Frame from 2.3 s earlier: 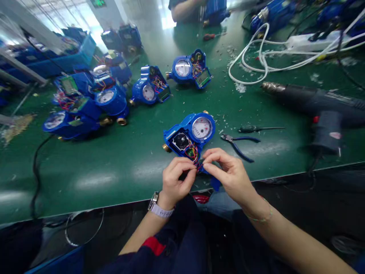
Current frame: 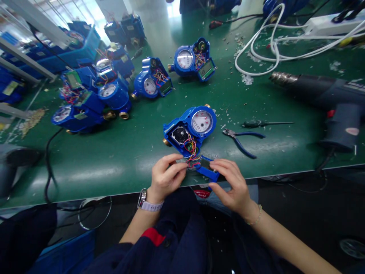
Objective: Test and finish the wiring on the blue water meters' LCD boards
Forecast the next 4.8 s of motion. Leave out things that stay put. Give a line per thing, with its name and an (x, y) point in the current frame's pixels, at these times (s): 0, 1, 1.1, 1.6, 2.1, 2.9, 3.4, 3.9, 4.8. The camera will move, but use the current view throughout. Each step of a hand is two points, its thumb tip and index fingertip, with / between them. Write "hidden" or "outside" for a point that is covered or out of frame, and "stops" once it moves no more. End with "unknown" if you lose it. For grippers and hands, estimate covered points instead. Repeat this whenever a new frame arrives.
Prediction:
blue-handled cutting pliers: (240, 139) (240, 139) (240, 139) (240, 139) (239, 138) (255, 173) (234, 168) (227, 161) (235, 158)
left hand: (183, 166)/(187, 166) (196, 168)/(193, 161) (197, 165)/(195, 150) (200, 162)/(192, 142) (198, 164)/(196, 151) (202, 169)/(192, 153) (202, 162)/(202, 154) (201, 161)/(203, 153) (201, 162)/(202, 156)
right hand: (209, 182)/(209, 167) (212, 170)/(212, 159) (208, 167)/(207, 162) (204, 163)/(202, 164) (235, 149)/(248, 134) (253, 188)/(239, 162) (236, 168)/(225, 156) (229, 160)/(218, 149) (236, 161)/(226, 148)

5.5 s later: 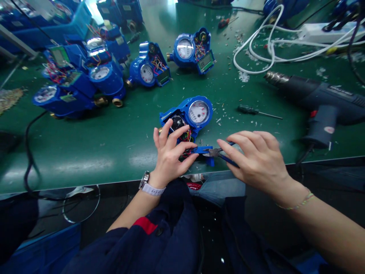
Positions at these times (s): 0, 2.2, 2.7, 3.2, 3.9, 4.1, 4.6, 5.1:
LCD board in blue holder: (204, 152) (178, 160) (188, 159) (181, 164) (194, 160) (194, 159) (186, 158) (185, 157)
blue-handled cutting pliers: (225, 153) (241, 129) stops
left hand: (197, 152)/(195, 147) (166, 170)/(173, 164) (195, 173)/(188, 165) (178, 170)/(179, 165) (188, 170)/(190, 164) (184, 168)/(187, 162) (187, 169)/(183, 159) (184, 165)/(178, 150)

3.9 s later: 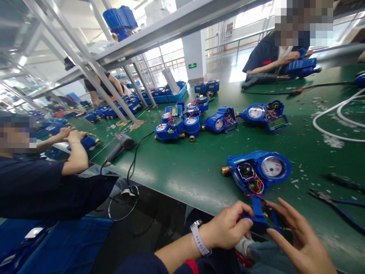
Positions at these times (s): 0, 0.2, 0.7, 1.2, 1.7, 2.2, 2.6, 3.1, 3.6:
LCD board in blue holder: (260, 217) (259, 215) (251, 209) (249, 207) (251, 210) (241, 203) (222, 193) (228, 201) (232, 204)
left hand: (252, 225)/(255, 218) (246, 219)/(250, 215) (254, 223)/(244, 209) (251, 215)/(240, 195) (262, 237)/(242, 191) (251, 229)/(234, 186) (226, 208)/(217, 179) (233, 217)/(224, 188) (237, 220)/(227, 190)
right hand: (267, 225)/(276, 199) (264, 225)/(273, 203) (258, 222)/(262, 204) (258, 225)/(258, 206) (259, 228)/(261, 209) (270, 218)/(270, 200) (257, 214)/(253, 197) (257, 217)/(254, 201) (259, 218)/(255, 206)

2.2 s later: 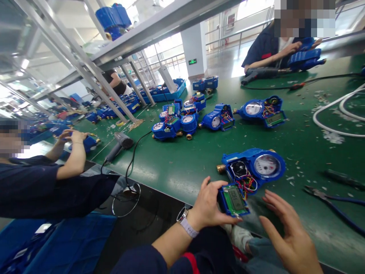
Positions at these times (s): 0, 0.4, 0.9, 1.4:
LCD board in blue holder: (234, 201) (216, 190) (222, 199) (226, 202)
left hand: (243, 226)/(228, 184) (220, 205)/(212, 177) (227, 214)/(218, 185) (231, 217)/(220, 188)
right hand: (262, 215)/(263, 197) (249, 212)/(247, 195) (249, 214)/(247, 199) (251, 216)/(248, 203)

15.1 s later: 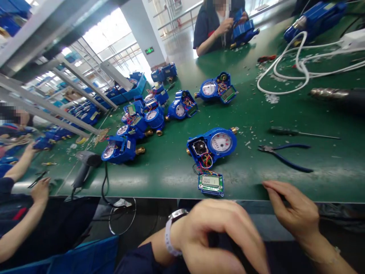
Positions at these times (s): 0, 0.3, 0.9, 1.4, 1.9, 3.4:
left hand: (228, 241)/(238, 247) (189, 191)/(194, 180) (198, 196)/(201, 177) (196, 202)/(200, 184) (195, 198)/(200, 184) (199, 193)/(189, 190)
right hand: (268, 187)/(263, 185) (231, 200)/(236, 171) (212, 194)/(217, 168) stops

